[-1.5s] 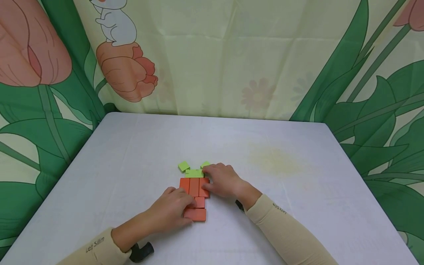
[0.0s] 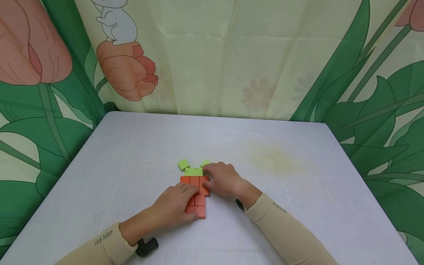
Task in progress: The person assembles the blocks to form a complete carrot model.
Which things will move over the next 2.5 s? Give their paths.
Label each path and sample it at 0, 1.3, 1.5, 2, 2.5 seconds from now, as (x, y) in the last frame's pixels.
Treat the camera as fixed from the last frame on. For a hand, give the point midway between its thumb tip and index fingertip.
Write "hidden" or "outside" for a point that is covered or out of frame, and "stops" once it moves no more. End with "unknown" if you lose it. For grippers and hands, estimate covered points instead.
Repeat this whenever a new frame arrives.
orange triangular block: hidden hidden hidden (238, 186) (230, 193)
left hand: (200, 204) (189, 175) stops
right hand: (205, 178) (209, 174) (218, 175) (239, 181) (235, 192)

